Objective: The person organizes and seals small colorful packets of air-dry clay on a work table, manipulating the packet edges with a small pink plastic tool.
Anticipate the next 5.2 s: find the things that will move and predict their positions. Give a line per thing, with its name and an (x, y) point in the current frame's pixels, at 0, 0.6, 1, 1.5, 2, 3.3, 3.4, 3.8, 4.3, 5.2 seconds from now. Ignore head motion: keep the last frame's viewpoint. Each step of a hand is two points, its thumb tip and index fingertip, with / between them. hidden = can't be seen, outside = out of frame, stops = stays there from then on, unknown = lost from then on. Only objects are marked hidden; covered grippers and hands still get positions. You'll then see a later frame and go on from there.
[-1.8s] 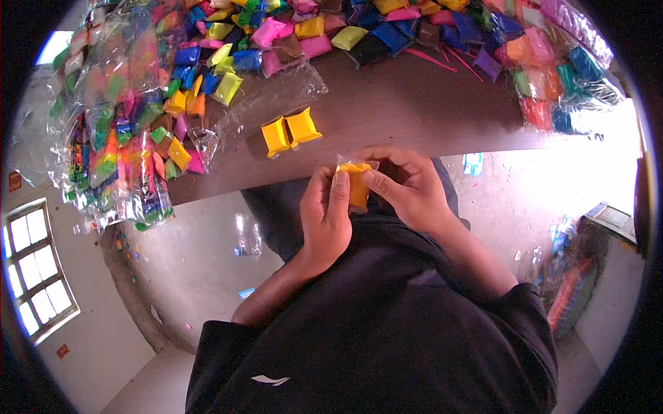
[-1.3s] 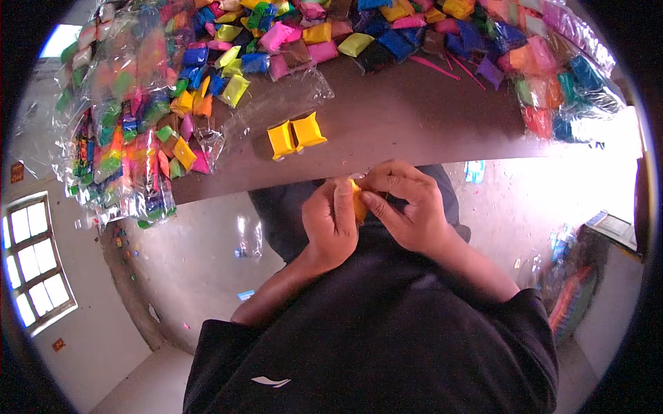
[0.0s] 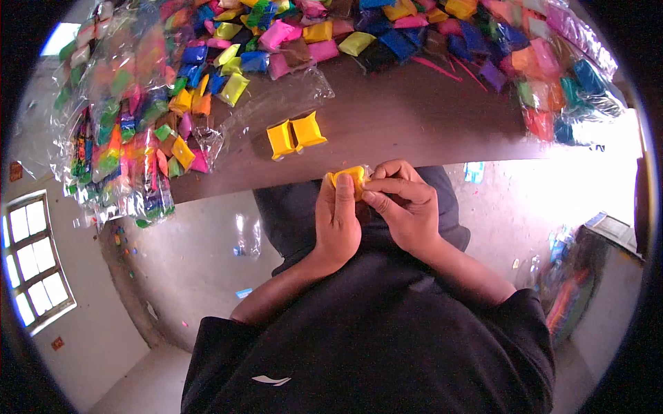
yellow clay packet: (350, 180) (348, 179) (341, 184) (346, 176) (347, 183) (346, 183) (346, 183) (361, 171) stops
left hand: (341, 177)/(357, 177) (351, 182)/(355, 176) (338, 188)/(345, 171) (337, 178)/(352, 167) (341, 187)/(351, 175) (340, 193)/(349, 173) (345, 196)/(353, 175) (358, 183)/(363, 166) (367, 185)/(366, 170) (358, 177)/(362, 170)
right hand: (366, 198)/(366, 188) (364, 199)/(363, 188) (365, 195)/(369, 185) (363, 193)/(359, 188) (363, 200)/(360, 188) (364, 197)/(363, 185) (363, 197)/(361, 186) (386, 177)/(378, 177) (379, 174)/(378, 166) (392, 159)/(390, 163)

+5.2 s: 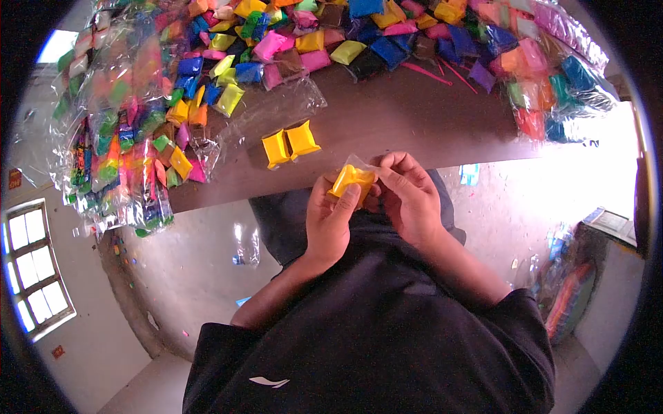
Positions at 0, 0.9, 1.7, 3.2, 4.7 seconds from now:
yellow clay packet: (353, 182) (360, 167) (368, 186) (362, 187) (363, 206)
left hand: (351, 184)/(355, 176) (353, 189)/(358, 194) (357, 185)/(356, 184) (351, 178)/(354, 183) (371, 190)/(374, 201)
right hand: (383, 165)/(382, 169) (365, 185)/(362, 192) (360, 198)/(367, 194) (366, 187)/(370, 186) (381, 205)/(376, 186)

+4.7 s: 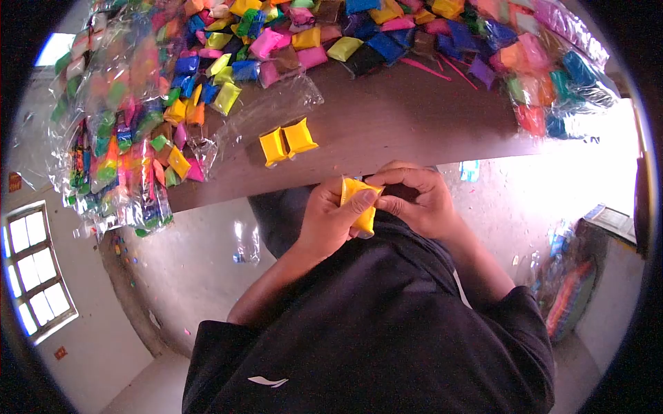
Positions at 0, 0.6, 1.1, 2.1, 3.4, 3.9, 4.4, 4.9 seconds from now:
yellow clay packet: (360, 204) (364, 198) (372, 211) (356, 192) (355, 200) (363, 206) (360, 197) (364, 196)
left hand: (369, 188)/(372, 199) (354, 183)/(359, 169) (354, 206)/(354, 188) (331, 189)/(334, 182) (334, 186)/(341, 189) (335, 185)/(350, 189) (327, 184)/(347, 183) (345, 189)/(357, 186)
right hand: (378, 202)/(374, 184) (375, 195)/(368, 185) (378, 182)/(364, 177) (353, 211)/(359, 171) (360, 218)/(358, 183) (356, 219)/(353, 188) (360, 213)/(359, 182) (362, 214)/(360, 184)

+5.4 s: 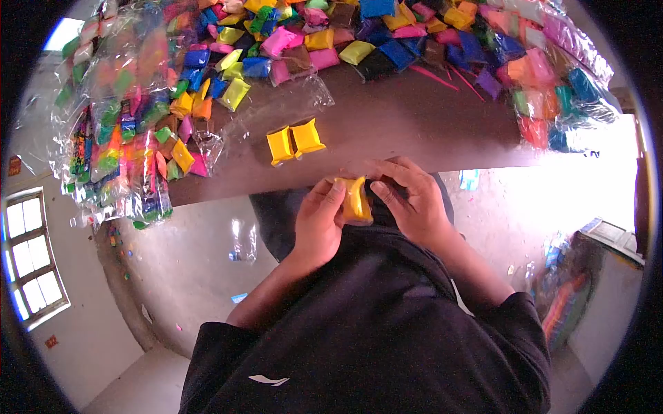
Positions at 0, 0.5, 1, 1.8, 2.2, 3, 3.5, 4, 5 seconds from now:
yellow clay packet: (355, 200) (359, 214) (363, 207) (359, 169) (360, 170) (363, 170) (370, 169) (369, 180) (351, 143)
left hand: (336, 182)/(350, 177) (345, 188)/(356, 185) (364, 196)/(359, 180) (363, 196)/(348, 179) (357, 196)/(348, 184) (359, 195)/(354, 185) (335, 177)/(349, 181) (361, 177)/(358, 182) (332, 166)/(323, 132)
right hand: (378, 187)/(372, 166) (373, 203)/(369, 195) (382, 205)/(375, 187) (374, 191)/(380, 176) (372, 194)/(378, 182) (379, 192)/(383, 182) (376, 190)/(375, 158) (373, 195)/(372, 168) (372, 160)/(373, 120)

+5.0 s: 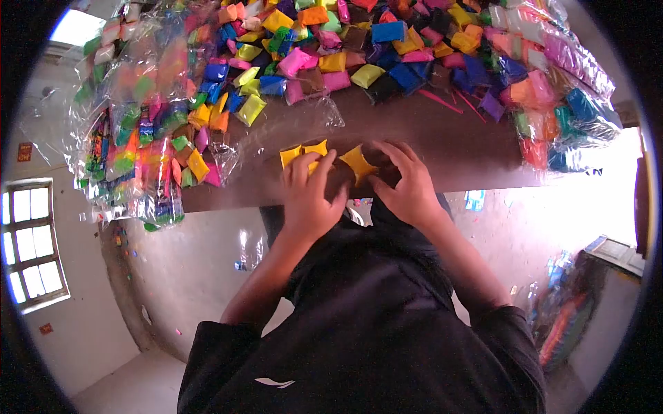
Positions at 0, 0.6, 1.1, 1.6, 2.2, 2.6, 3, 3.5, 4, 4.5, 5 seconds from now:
yellow clay packet: (358, 164) (332, 155) (328, 157) stops
yellow clay packet: (315, 153) (310, 166) (312, 167) (309, 165) (300, 158) stops
yellow clay packet: (278, 21) (278, 21) (278, 21) (278, 21) (278, 21) (278, 21) (278, 21) (295, 17) (259, 30) (273, 34) (295, 43)
left hand: (340, 184)/(333, 152) (314, 179)/(311, 141) (318, 176)/(320, 142) (320, 177)/(322, 148) (332, 185)/(328, 165) (481, 247)/(484, 215) (305, 31)/(299, 29) (298, 19)/(277, 29) (254, 22)/(240, 26) (273, 7)/(266, 5) outside
right hand: (378, 180)/(380, 142) (346, 171)/(338, 146) (342, 171)/(334, 150) (366, 153)/(359, 133) (473, 195)/(509, 179) (397, 245)/(411, 219) (450, 168)/(450, 154) (441, 167)/(436, 163) (437, 168)/(434, 164) (435, 173)/(434, 165) (434, 172)/(434, 166)

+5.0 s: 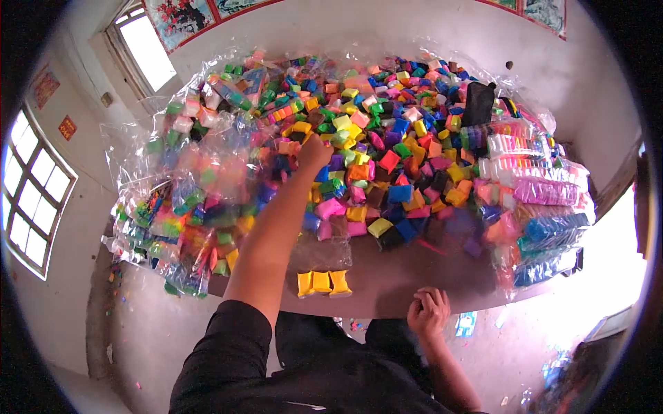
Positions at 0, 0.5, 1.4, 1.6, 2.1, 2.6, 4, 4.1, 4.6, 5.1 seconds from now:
yellow clay packet: (336, 199) (361, 223) (372, 306) (375, 305) (368, 315) (371, 326) (355, 328) (355, 330) (362, 329) (365, 331)
pink clay packet: hidden (370, 214) (421, 247) stops
small pink plastic tool: (431, 246) (431, 246) (431, 246) (431, 246) (431, 246) (431, 246) (440, 283) (421, 297) (380, 327) (376, 332)
left hand: (331, 146)/(317, 141) (362, 223)/(359, 207) (374, 312)/(375, 288) (376, 317)/(375, 294) (368, 320)/(375, 303) (376, 328)/(385, 311) (345, 308)/(361, 315) (346, 308)/(362, 316) (365, 333)/(364, 317) (372, 333)/(366, 321)
right hand: (419, 301)/(419, 296) (409, 290)/(411, 277) (395, 307)/(395, 296) (380, 319)/(385, 304) (377, 323)/(385, 312) (385, 319)/(388, 319) (446, 296)/(448, 286) (426, 311)/(427, 305) (382, 330)/(382, 329) (377, 339)/(381, 336)

